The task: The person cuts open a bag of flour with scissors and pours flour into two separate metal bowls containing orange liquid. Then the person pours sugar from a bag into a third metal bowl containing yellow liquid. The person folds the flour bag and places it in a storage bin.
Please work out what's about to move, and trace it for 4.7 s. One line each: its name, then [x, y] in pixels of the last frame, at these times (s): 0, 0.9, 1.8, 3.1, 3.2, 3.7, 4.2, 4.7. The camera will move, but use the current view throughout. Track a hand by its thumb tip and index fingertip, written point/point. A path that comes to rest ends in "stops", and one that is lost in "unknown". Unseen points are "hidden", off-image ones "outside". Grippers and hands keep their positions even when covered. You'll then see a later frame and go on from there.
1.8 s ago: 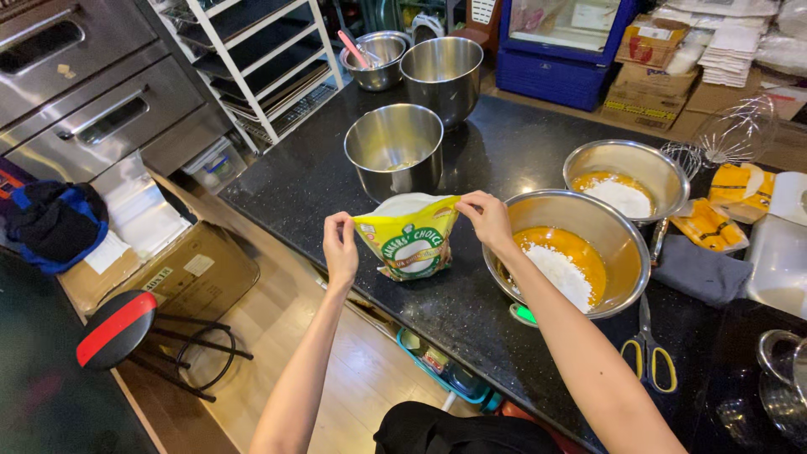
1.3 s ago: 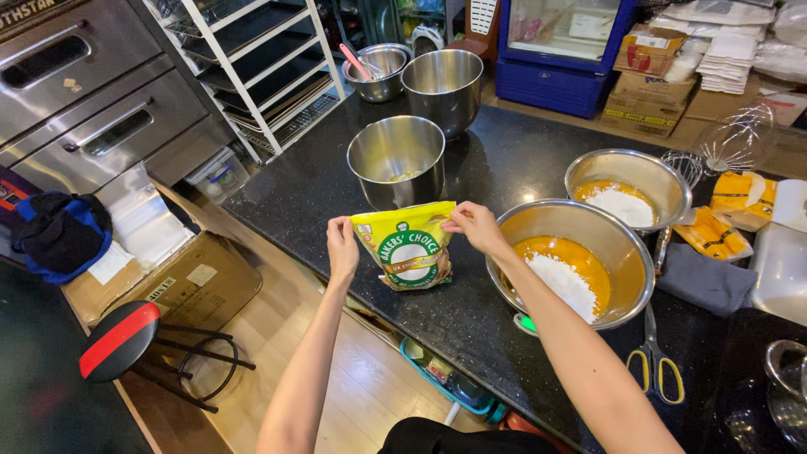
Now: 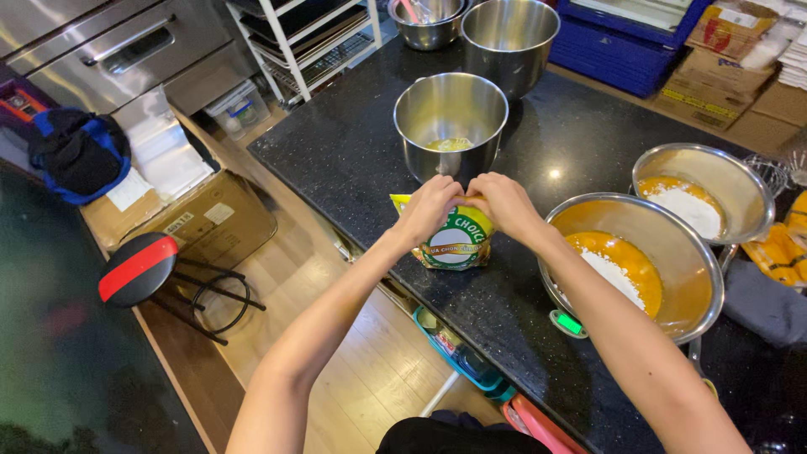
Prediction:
yellow and green flour bag: [451, 236] [453, 235] [450, 239] [461, 237] [462, 237] [460, 241] [418, 220] [313, 324]
left hand: [462, 202]/[458, 196] [414, 209]/[410, 203] [410, 215]/[406, 207] [459, 218]/[455, 210] [462, 217]/[459, 209] [479, 215]/[476, 206] [395, 201]/[393, 195] [296, 320]/[292, 314]
right hand: [462, 204]/[472, 196] [454, 210]/[455, 201] [433, 211]/[436, 204] [488, 211]/[488, 204] [490, 211]/[491, 205] [503, 210]/[506, 204] [464, 191]/[465, 195] [353, 318]/[354, 321]

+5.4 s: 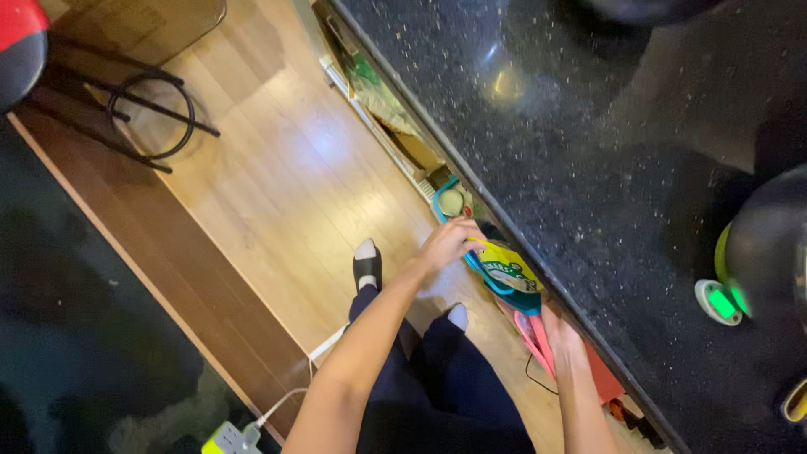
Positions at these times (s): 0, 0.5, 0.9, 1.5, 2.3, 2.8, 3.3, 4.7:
yellow and green flour bag: [507, 267] [505, 306] [479, 288] [533, 413] [537, 401] [553, 414] [602, 363] hidden
large metal bowl of orange liquid and flour: [772, 246] [772, 246] [772, 246] [772, 246] [772, 246] [772, 246] [772, 246] outside
red storage bin lid: [586, 366] [586, 366] [586, 366] [586, 366] [579, 328] [631, 334] [637, 351] hidden
left hand: [483, 247]/[484, 243] [503, 309]/[505, 299] [493, 315]/[493, 307] [536, 419]/[536, 414] [533, 412]/[534, 402] [541, 422]/[542, 406] [629, 358]/[626, 350] [792, 260]/[779, 246]
right hand: [574, 278]/[571, 274] [535, 299]/[532, 294] [506, 309]/[499, 311] outside/[554, 453] [538, 332]/[552, 309] [595, 328]/[598, 328] [622, 353]/[620, 346] outside

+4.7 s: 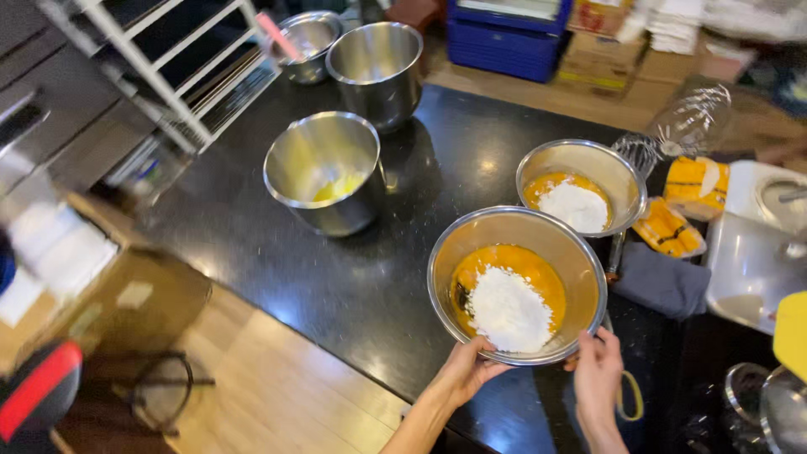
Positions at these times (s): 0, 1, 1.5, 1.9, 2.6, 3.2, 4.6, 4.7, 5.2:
large metal bowl of orange liquid and flour: [516, 286] [479, 234] [481, 206] stops
smaller metal bowl of orange liquid and flour: [580, 188] [579, 160] [579, 150] stops
steel mixer bowl of yellow liquid: [324, 172] [324, 172] [324, 172] [340, 196] [359, 328] [528, 317] [557, 337] [565, 344] [548, 338]
green digital kitchen scale: [520, 358] [520, 358] [516, 321] [516, 335] [514, 338] [533, 415] stops
left hand: [490, 341]/[501, 330] [452, 278]/[463, 275] [238, 117]/[269, 125] [282, 187]/[288, 205] [250, 405]/[266, 436] [435, 363]/[451, 383] [437, 346]/[454, 371] [428, 360]/[453, 361] outside/[347, 451]
right hand: [584, 333]/[584, 327] [592, 203]/[584, 206] [508, 308]/[534, 279] [494, 347]/[529, 299] [495, 357]/[534, 306] [621, 384]/[602, 367] [582, 428]/[573, 413] outside/[560, 441] outside

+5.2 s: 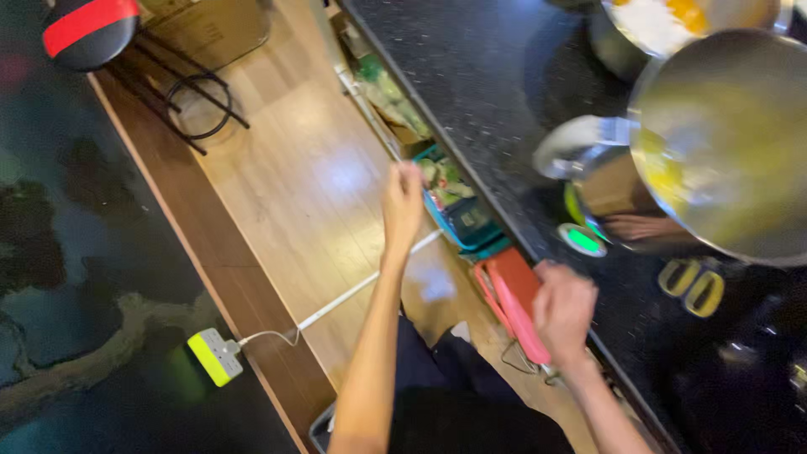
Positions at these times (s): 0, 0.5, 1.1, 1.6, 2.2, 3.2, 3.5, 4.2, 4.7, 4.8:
clear printed sugar bag: hidden [452, 157] [469, 149] [673, 428] outside outside outside outside outside outside
left hand: [414, 170]/[417, 173] [372, 207]/[372, 206] [443, 184]/[444, 164] [684, 399]/[728, 402] unknown
right hand: [540, 291]/[539, 272] [461, 159]/[462, 143] [487, 181]/[487, 180] [760, 341]/[705, 311] outside outside outside outside outside outside

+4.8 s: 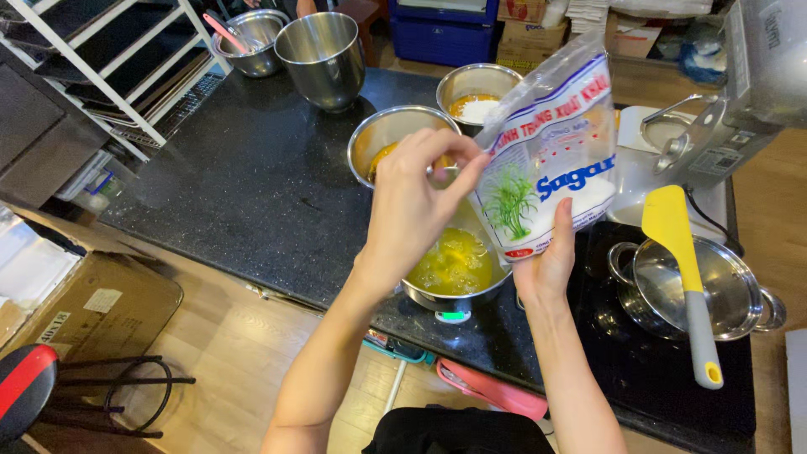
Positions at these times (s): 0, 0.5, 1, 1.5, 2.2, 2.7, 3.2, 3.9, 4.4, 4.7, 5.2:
clear printed sugar bag: [545, 151] [556, 159] [569, 144] [541, 162] [546, 170] stops
left hand: [486, 160]/[473, 152] [507, 148]/[500, 159] [519, 168]/[513, 137] [370, 141]/[380, 134] [382, 189]/[387, 183] [382, 192]/[389, 185] [387, 192]/[394, 185] [421, 204]/[424, 198] stops
right hand: [571, 203]/[547, 177] [596, 206]/[563, 176] [616, 181]/[573, 155] [599, 163]/[588, 149] [593, 152]/[597, 142] [593, 152]/[596, 142] [588, 154]/[593, 145] [572, 158]/[580, 147] [580, 158]/[588, 144] [571, 160]/[580, 151] [587, 153]/[592, 145]

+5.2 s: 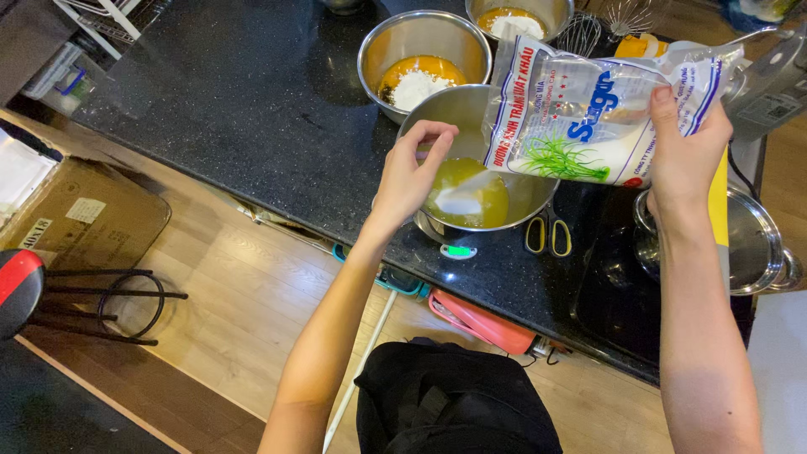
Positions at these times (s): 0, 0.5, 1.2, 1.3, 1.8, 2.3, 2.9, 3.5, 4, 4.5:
clear printed sugar bag: [599, 111] [586, 115] [582, 113] [586, 113] [596, 116] [581, 122] [588, 123] [596, 122] [578, 130] [586, 132]
right hand: [661, 91]/[665, 82] [635, 99]/[647, 92] [629, 98]/[638, 90] [636, 93]/[640, 92] [662, 93]/[656, 97] [632, 100]/[640, 97] [635, 100]/[640, 99] [650, 105]/[649, 110] [622, 108]/[631, 101] [637, 104]/[643, 108]

